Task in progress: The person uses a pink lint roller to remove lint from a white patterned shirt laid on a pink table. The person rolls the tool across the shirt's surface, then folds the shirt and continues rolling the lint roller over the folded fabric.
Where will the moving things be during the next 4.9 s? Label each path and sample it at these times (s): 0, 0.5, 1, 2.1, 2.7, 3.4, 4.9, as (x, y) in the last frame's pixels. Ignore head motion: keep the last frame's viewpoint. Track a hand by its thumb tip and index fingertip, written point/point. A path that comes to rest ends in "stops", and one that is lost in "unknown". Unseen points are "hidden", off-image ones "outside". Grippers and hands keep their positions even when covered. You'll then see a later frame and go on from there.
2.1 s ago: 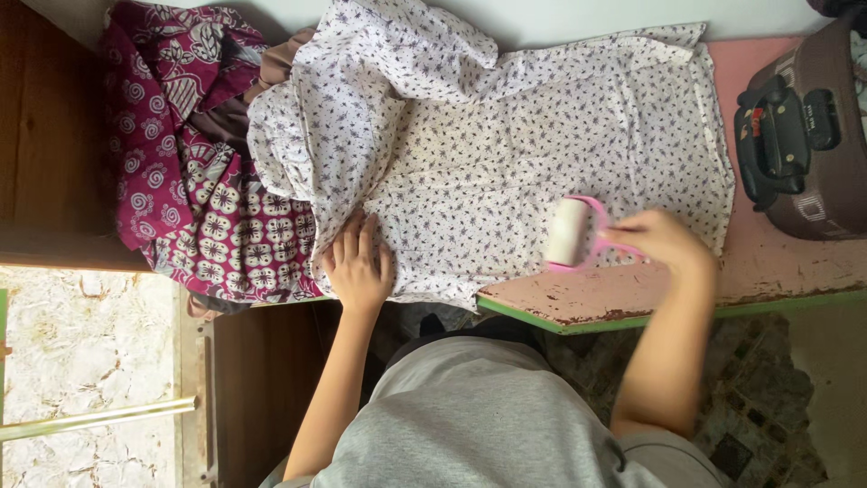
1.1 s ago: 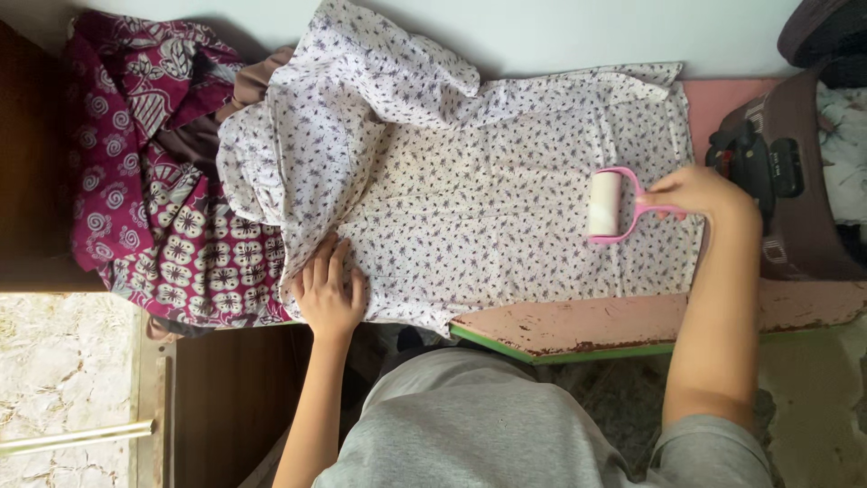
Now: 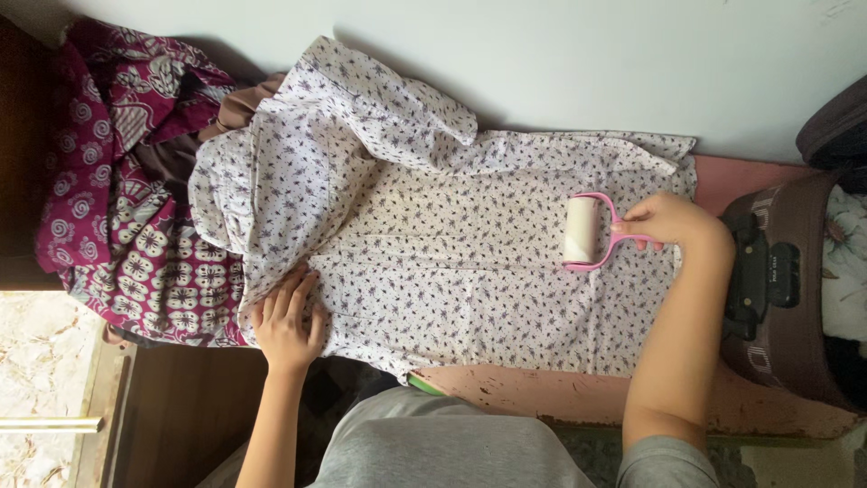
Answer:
pink lint roller: (599, 230) (371, 238) (583, 293) (609, 345) (432, 289) (601, 401) (589, 222)
left hand: (317, 304)/(311, 274) (313, 307)/(307, 279) (314, 307)/(307, 280) (314, 313)/(302, 285) (410, 330)/(394, 293) (515, 338)/(516, 302) (547, 335)/(548, 300)
right hand: (611, 229)/(616, 238) (392, 241)/(394, 245) (596, 296)/(602, 303) (628, 348)/(630, 349) (448, 294)/(458, 310) (596, 438)/(585, 424) (596, 243)/(600, 240)

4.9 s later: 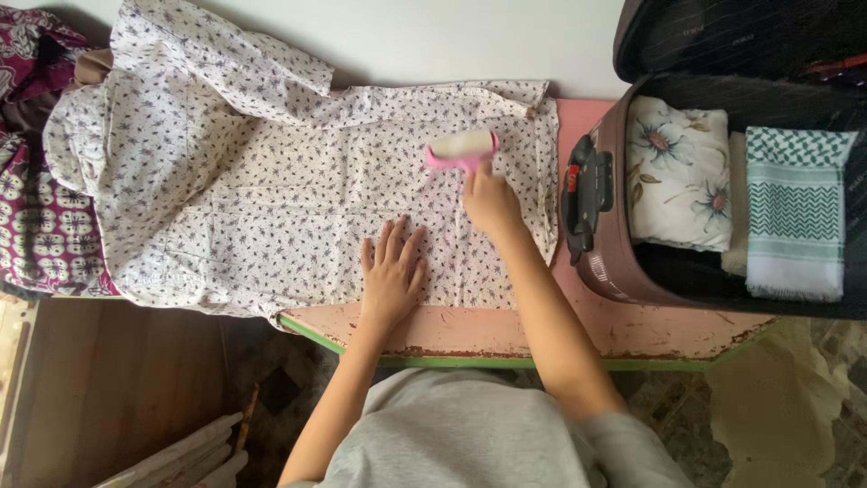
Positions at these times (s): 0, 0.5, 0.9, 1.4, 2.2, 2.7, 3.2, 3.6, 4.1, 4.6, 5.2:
pink lint roller: (465, 155) (476, 169) (501, 266) (453, 126) (493, 201) (475, 158) (527, 280) (490, 145) (523, 231) (494, 259) (434, 256)
left hand: (421, 261)/(418, 225) (424, 250)/(419, 213) (430, 235)/(423, 198) (431, 234)/(427, 197) (434, 232)/(418, 192) (436, 233)/(420, 195) (434, 235)/(419, 197) (436, 236)/(421, 197) (437, 234)/(422, 196) (417, 240)/(425, 215) (326, 277)/(308, 248)
right hand: (471, 173)/(482, 174) (482, 194)/(493, 192) (511, 286)/(525, 286) (457, 149)/(473, 137) (504, 216)/(513, 225) (482, 183)/(490, 185) (536, 289)/(550, 297) (500, 160)/(510, 169) (533, 247)/(535, 252) (512, 272)/(519, 287) (460, 261)/(458, 274)

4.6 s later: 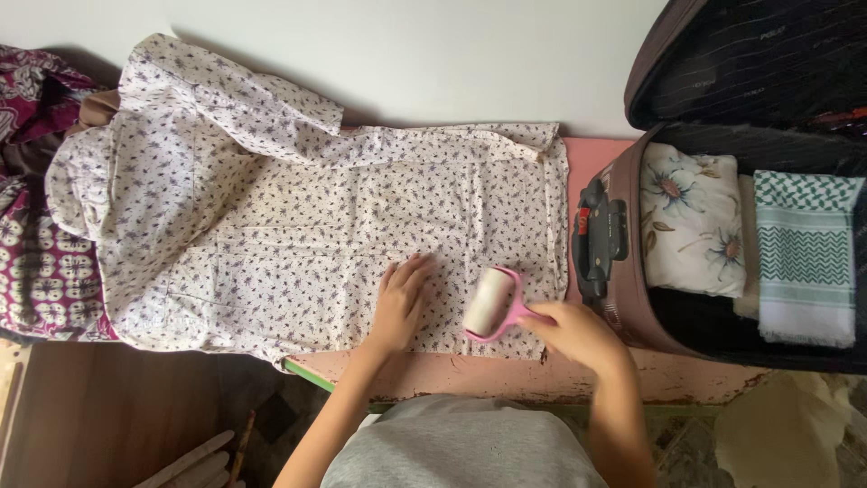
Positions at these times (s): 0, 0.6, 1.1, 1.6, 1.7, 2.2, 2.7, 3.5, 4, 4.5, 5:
pink lint roller: (501, 306) (440, 300) (424, 313) (420, 314) (476, 326) (423, 302) (382, 294) (282, 289) (268, 333) (283, 227) (338, 249)
left hand: (423, 285)/(431, 260) (330, 324)/(313, 294) (326, 324)/(310, 296) (320, 327)/(308, 301) (318, 330)/(306, 303) (307, 330)/(296, 309) (294, 335)/(279, 313) (212, 317)/(212, 297) (211, 316)/(201, 279) stops
right hand: (519, 322)/(526, 335) (466, 308)/(464, 319) (444, 322)/(455, 337) (433, 320)/(454, 336) (487, 332)/(501, 345) (435, 305)/(460, 323) (395, 301)/(418, 330) (294, 297)/(309, 297) (264, 367)/(271, 337) (281, 252)/(292, 227) (336, 267)/(339, 259)

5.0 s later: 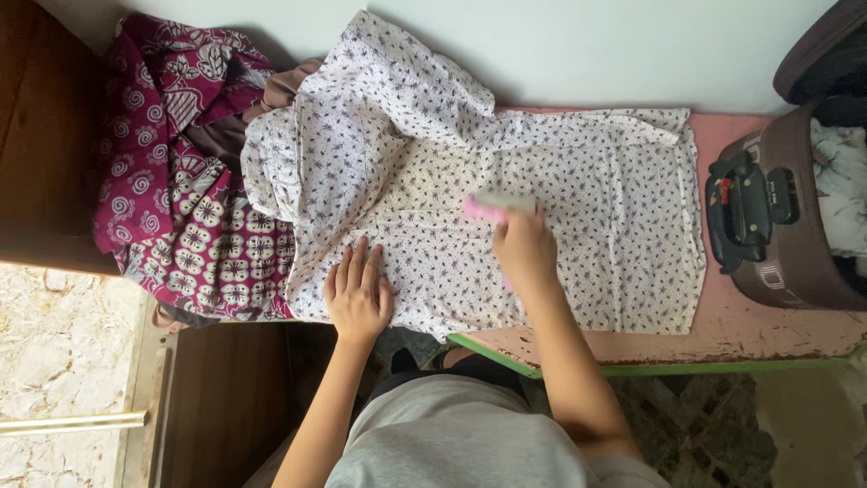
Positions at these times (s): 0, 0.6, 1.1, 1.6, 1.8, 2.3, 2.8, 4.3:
pink lint roller: (503, 211) (518, 308) (442, 164) (451, 281) (460, 323) (479, 272) (645, 279) (624, 165)
left hand: (381, 279)/(375, 244) (380, 276)/(374, 244) (380, 277)/(371, 245) (377, 281)/(368, 248) (378, 282)/(370, 248) (378, 285)/(373, 253) (469, 277)/(462, 255) (538, 293)/(524, 265)
right hand: (505, 228)/(499, 222) (525, 323)/(520, 314) (438, 179)/(447, 171) (453, 316)/(456, 279) (464, 350)/(458, 323) (490, 272)/(498, 277) (654, 278)/(665, 281) (605, 193)/(628, 163)

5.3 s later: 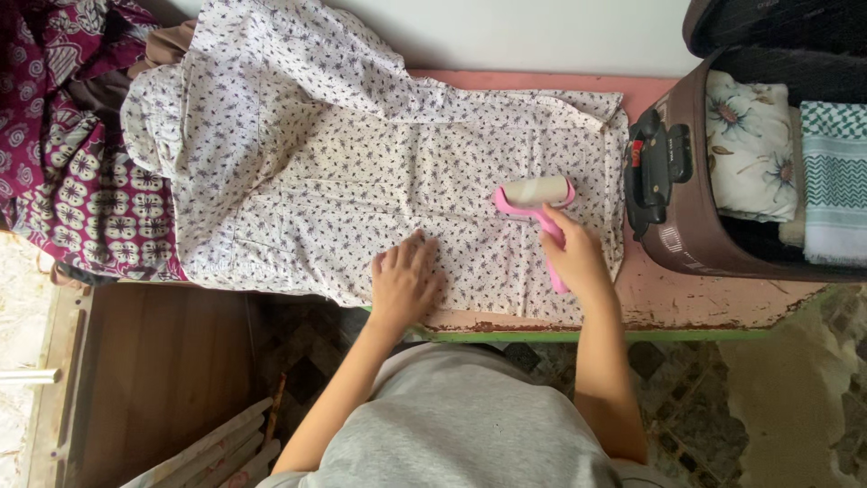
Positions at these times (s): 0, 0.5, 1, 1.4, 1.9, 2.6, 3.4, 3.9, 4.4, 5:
pink lint roller: (538, 206) (549, 165) (574, 148) (444, 168) (414, 179) (432, 198) (563, 252) (369, 247) (542, 233) (430, 169)
left hand: (439, 270)/(426, 236) (375, 170)/(367, 142) (336, 143)/(324, 116) (332, 143)/(322, 118) (331, 145)/(323, 121) (329, 145)/(324, 117) (325, 146)/(322, 118) (331, 148)/(324, 118) stops
right hand: (542, 238)/(546, 210) (549, 185)/(569, 173) (590, 167)/(601, 157) (457, 171)/(465, 174) (424, 184)/(440, 194) (442, 203)/(462, 212) (570, 261)/(594, 275) (383, 251)/(405, 261) (556, 236)/(561, 257) (437, 169)/(449, 189)

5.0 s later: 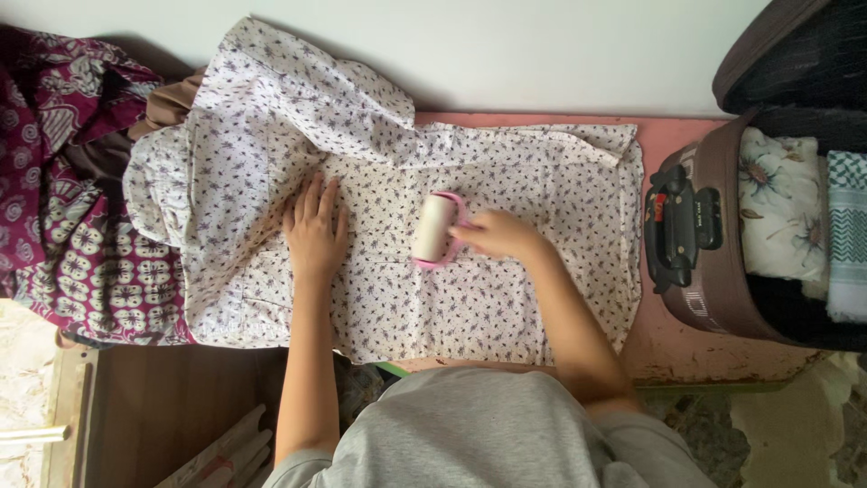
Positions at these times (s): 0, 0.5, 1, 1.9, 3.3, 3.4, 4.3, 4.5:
pink lint roller: (446, 230) (455, 230) (580, 321) (554, 202) (581, 246) (586, 293) (514, 240) (580, 198)
left hand: (342, 208)/(331, 178) (335, 208)/(325, 178) (421, 212)/(384, 179) (500, 250)/(500, 212) (497, 251)/(495, 212) (496, 251)/(494, 213) (383, 322)/(369, 292) (383, 321)/(368, 292)
right hand: (455, 233)/(466, 249) (468, 237)/(474, 250) (595, 346)/(578, 347) (559, 213)/(544, 227) (589, 261)/(566, 278) (596, 311)/(579, 334) (525, 263)/(519, 271) (566, 222)/(564, 223)

